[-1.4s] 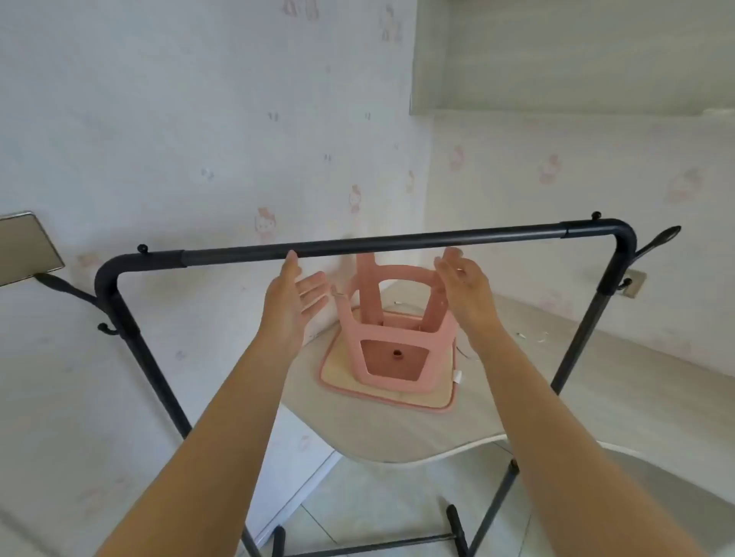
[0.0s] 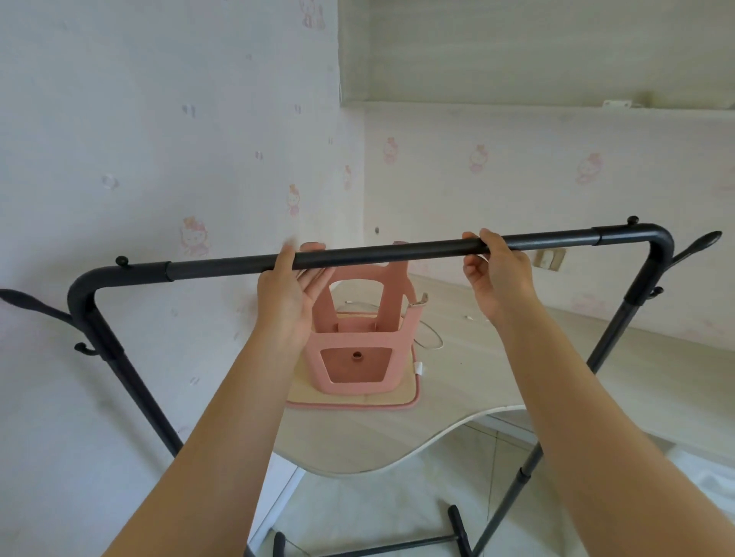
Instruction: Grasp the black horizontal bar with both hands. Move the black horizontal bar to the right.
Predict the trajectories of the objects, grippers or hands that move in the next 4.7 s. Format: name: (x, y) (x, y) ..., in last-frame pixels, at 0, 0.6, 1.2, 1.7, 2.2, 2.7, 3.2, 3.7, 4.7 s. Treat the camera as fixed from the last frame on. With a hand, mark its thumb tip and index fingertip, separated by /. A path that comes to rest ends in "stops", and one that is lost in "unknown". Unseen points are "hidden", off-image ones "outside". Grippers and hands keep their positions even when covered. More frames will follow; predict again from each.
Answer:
black metal clothes rack: (379, 254) (442, 267) (522, 293) (653, 332) outside outside hidden hidden hidden
left hand: (295, 245)/(309, 251) (352, 249)/(357, 254) (422, 259)/(431, 264) (519, 279)/(520, 288) (711, 339)/(734, 354) outside outside unknown
right hand: (480, 233)/(477, 238) (564, 254)/(558, 261) (695, 300)/(687, 311) outside outside unknown

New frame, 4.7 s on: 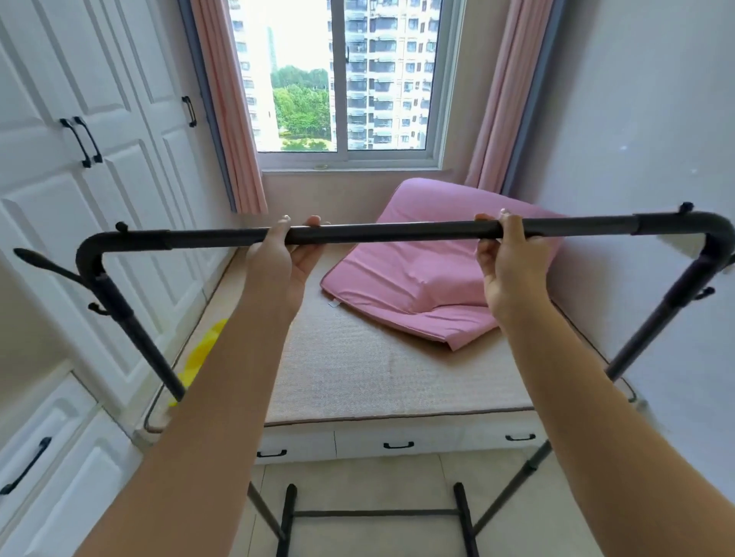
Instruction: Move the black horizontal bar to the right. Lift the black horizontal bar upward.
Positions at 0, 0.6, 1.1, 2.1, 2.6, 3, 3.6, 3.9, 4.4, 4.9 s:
black metal clothes rack: (399, 232) (556, 224) (700, 229) outside outside outside outside outside outside outside
left hand: (294, 220)/(295, 225) (453, 205)/(458, 209) (582, 204)/(588, 208) outside outside outside outside outside outside outside
right hand: (501, 212)/(501, 218) (673, 216)/(668, 221) outside outside outside outside outside outside outside outside

